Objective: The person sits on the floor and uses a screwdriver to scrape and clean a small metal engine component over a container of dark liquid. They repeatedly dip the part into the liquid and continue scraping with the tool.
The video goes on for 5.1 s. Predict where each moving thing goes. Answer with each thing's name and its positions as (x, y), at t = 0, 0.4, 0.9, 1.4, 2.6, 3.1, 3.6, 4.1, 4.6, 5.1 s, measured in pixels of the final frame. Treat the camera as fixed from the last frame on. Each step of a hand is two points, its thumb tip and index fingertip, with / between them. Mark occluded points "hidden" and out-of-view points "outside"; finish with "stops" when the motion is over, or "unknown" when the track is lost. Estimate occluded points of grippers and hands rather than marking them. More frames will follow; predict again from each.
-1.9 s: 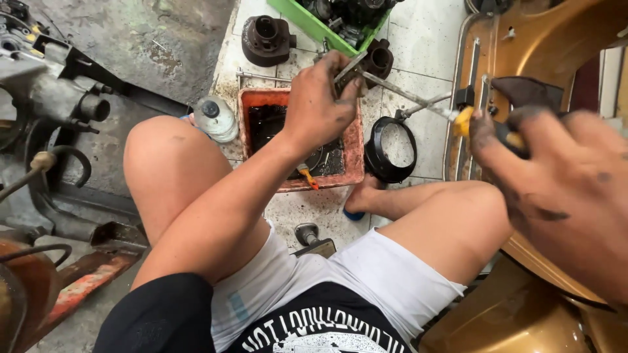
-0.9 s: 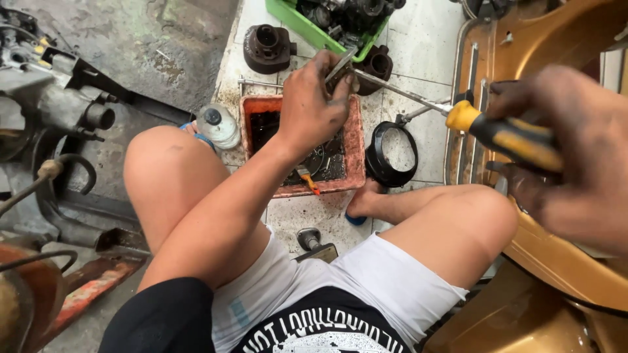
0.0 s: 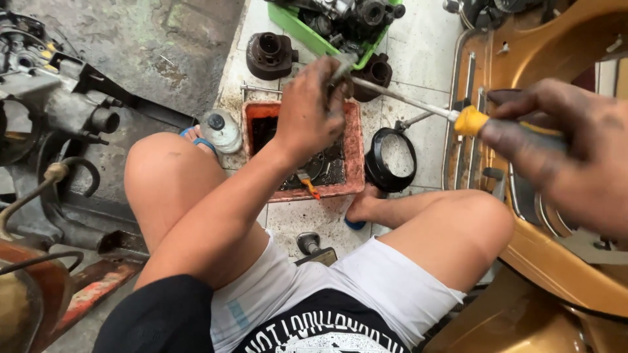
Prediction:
yellow and black screwdriver: (465, 120) (448, 133) (457, 134) (494, 144) (444, 178) (453, 174) (457, 170) (453, 168) (438, 139) (454, 129)
small metal engine component (reed valve block): (339, 76) (345, 86) (351, 86) (347, 76) (345, 70) (352, 79) (351, 83) (352, 84) (343, 90) (351, 101)
left hand: (343, 92)/(349, 82) (353, 96)/(355, 94) (346, 102)/(351, 99) (356, 76)/(352, 73) (352, 83)/(351, 66) (358, 91)/(354, 69) (362, 90)/(355, 75) (364, 91)/(356, 73) (353, 103)/(345, 92) (351, 128)/(351, 103)
right hand: (488, 137)/(500, 114) (477, 171)/(465, 124) (473, 156)/(483, 133) (526, 188)/(540, 146) (453, 220)/(470, 191) (465, 212)/(479, 187) (471, 206)/(483, 182) (467, 203)/(477, 176) (462, 158)/(460, 141) (488, 163)/(481, 122)

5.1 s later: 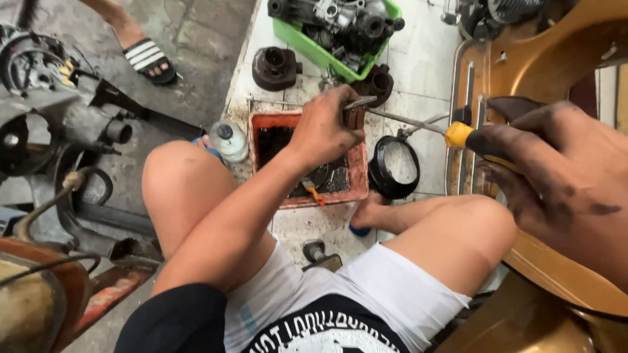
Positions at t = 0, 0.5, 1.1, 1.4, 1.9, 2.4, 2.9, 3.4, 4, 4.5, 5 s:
yellow and black screwdriver: (456, 134) (462, 134) (459, 144) (457, 135) (487, 132) (470, 138) (427, 122) (373, 129) (382, 130) (395, 132) (385, 144)
small metal engine component (reed valve block): (357, 110) (353, 108) (352, 113) (346, 106) (355, 114) (353, 110) (346, 117) (321, 124) (328, 121) (329, 126) (335, 132)
left hand: (358, 135)/(358, 112) (360, 136)/(349, 105) (359, 140)/(351, 96) (353, 131)/(353, 107) (357, 139)/(359, 116) (358, 131)/(357, 108) (360, 137)/(349, 108) (327, 132)/(324, 126) (334, 126)/(334, 120) (334, 136)/(334, 127) (339, 137)/(337, 131)
right hand: (489, 166)/(482, 128) (499, 161)/(482, 128) (494, 175)/(481, 144) (478, 179)/(479, 122) (535, 157)/(514, 127) (498, 171)/(494, 128) (463, 145)/(459, 126) (386, 148)/(396, 137) (403, 146)/(404, 132) (408, 150)/(414, 131) (404, 161)/(404, 157)

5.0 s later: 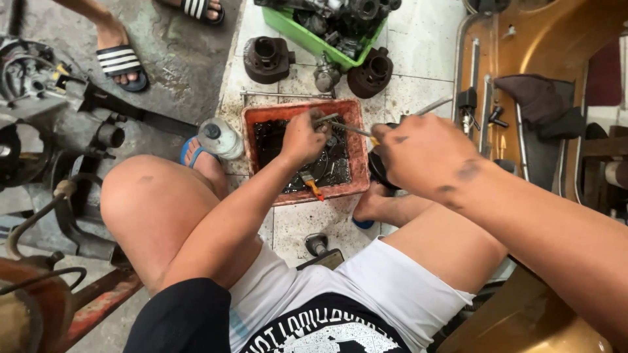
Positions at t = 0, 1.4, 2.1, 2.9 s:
yellow and black screwdriver: (371, 137) (389, 158) (370, 146) (380, 83)
small metal engine component (reed valve block): (326, 125) (343, 136) (344, 92) (343, 87)
left hand: (329, 130)/(328, 123) (341, 143)/(353, 138) (345, 84)/(347, 84) (331, 79)/(349, 69)
right hand: (392, 155)/(393, 150) (391, 182)/(392, 161) (385, 158)/(384, 143) (392, 113)/(392, 88)

